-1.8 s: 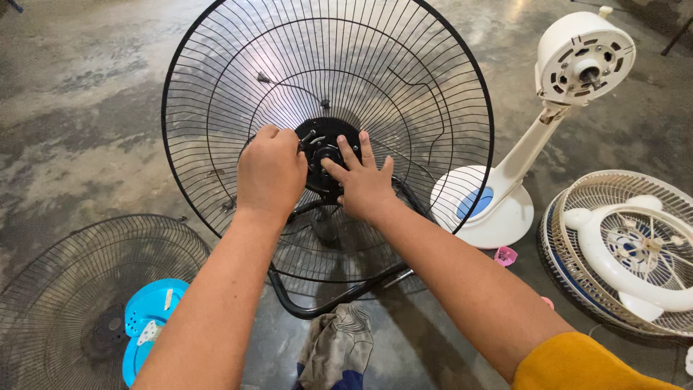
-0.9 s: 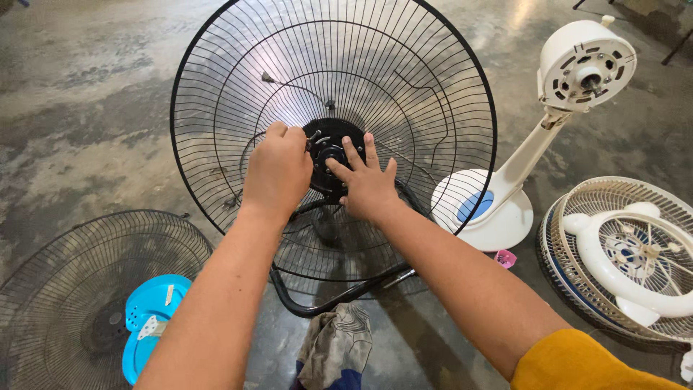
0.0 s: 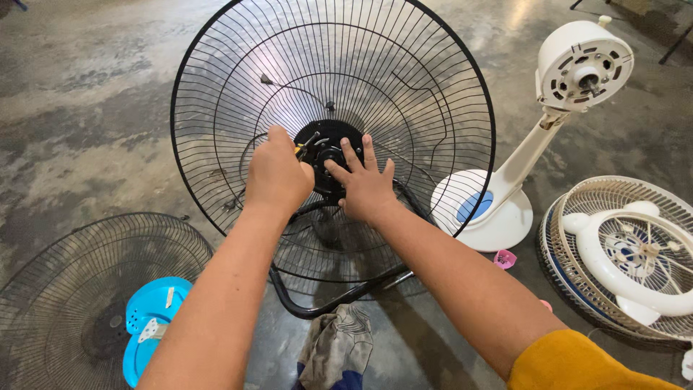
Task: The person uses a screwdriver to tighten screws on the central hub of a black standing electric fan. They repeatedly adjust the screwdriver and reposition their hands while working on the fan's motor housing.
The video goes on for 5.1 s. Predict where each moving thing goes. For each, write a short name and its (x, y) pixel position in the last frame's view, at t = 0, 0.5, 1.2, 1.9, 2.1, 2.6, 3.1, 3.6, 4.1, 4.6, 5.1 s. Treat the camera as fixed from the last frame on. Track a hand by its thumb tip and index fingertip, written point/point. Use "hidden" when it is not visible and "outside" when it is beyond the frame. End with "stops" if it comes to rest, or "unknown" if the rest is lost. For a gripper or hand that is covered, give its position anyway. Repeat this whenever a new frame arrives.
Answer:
left hand: (296, 162)/(284, 147) (306, 163)/(296, 159) (289, 151)/(294, 158) (301, 160)/(298, 160) (306, 153)/(301, 152) (288, 148)/(285, 157) (314, 158)/(302, 146) (308, 152)/(292, 140) (298, 156)/(296, 152) (313, 139)/(290, 140) (297, 153)/(296, 150)

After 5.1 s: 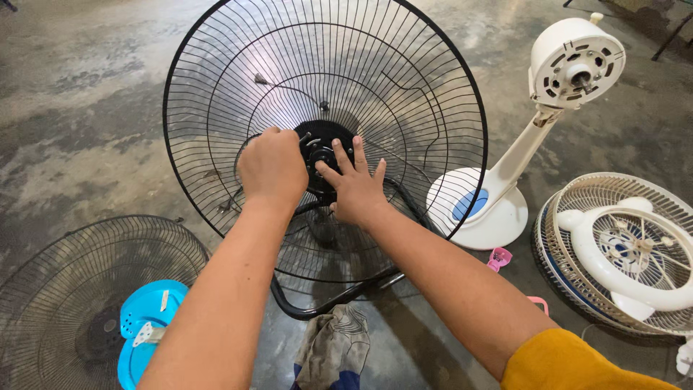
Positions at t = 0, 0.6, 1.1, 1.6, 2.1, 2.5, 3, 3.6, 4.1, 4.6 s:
left hand: (291, 154)/(289, 151) (289, 154)/(278, 168) (288, 153)/(283, 151) (294, 165)/(285, 160) (296, 158)/(289, 165) (284, 158)/(279, 151) (286, 145)/(284, 151) (279, 158)/(268, 142) (296, 147)/(291, 156) (282, 151)/(257, 129)

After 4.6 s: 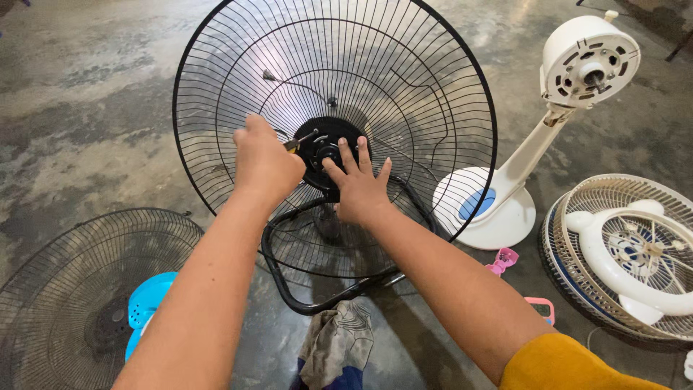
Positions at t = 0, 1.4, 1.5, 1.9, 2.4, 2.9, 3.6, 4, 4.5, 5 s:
yellow and black screwdriver: (295, 145) (300, 145) (298, 150) (312, 135) (303, 144) (307, 158) (549, 145) (648, 175) (567, 220) (549, 224)
left hand: (286, 148)/(262, 125) (291, 145)/(287, 164) (302, 157)/(274, 152) (302, 156)/(296, 155) (272, 180)/(274, 173) (311, 158)/(296, 167) (458, 158)/(441, 147) (514, 199)/(509, 172) (450, 210)/(456, 196) (460, 216)/(470, 189)
right hand: (338, 210)/(326, 161) (336, 210)/(324, 161) (336, 210)/(324, 161) (335, 208)/(322, 160) (337, 210)/(324, 162) (342, 211)/(334, 157) (499, 132)/(497, 126) (513, 159)/(504, 177) (498, 199)/(492, 206) (493, 223)/(491, 227)

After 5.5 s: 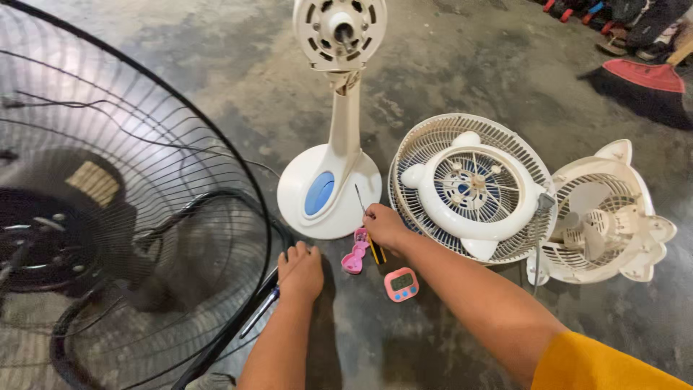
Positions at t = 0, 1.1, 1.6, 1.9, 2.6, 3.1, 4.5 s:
yellow and black screwdriver: (369, 227) (347, 233) (334, 246) (325, 255) (307, 273) (307, 273) hidden
large blue and white screwdriver: (271, 298) (336, 238) (327, 210) (326, 209) (295, 192) (244, 171) (45, 272)
left hand: (313, 264)/(312, 255) (342, 248)/(325, 239) (327, 226)/(314, 202) (323, 228)/(310, 200) (297, 207)/(276, 182) (237, 190)/(187, 174) outside
right hand: (364, 219)/(364, 221) (347, 220)/(348, 224) (345, 217)/(343, 216) (348, 219)/(348, 216) (344, 205)/(346, 189) (299, 134)/(295, 132) (95, 264)/(73, 214)

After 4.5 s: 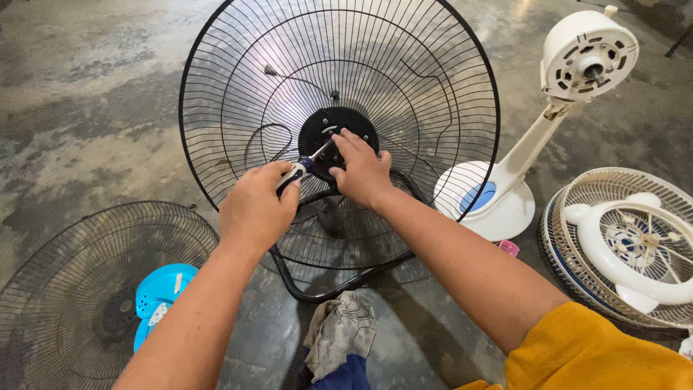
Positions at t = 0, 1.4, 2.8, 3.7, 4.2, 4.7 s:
large blue and white screwdriver: (301, 168) (292, 151) stops
left hand: (296, 183)/(288, 165) (293, 181)/(283, 157) (288, 169)/(273, 153) (286, 164)/(265, 137) (291, 150)/(276, 164) (293, 169)/(267, 152)
right hand: (333, 173)/(336, 136) (341, 187)/(328, 151) stops

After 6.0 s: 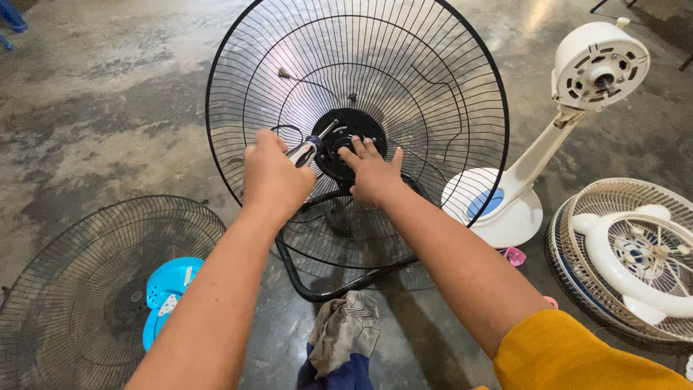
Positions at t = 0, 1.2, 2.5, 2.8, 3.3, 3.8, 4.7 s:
left hand: (300, 158)/(277, 134) (298, 167)/(282, 149) (311, 157)/(300, 150) (326, 149)/(291, 144) (305, 151)/(295, 149) (325, 152)/(288, 145) (290, 143)/(295, 159)

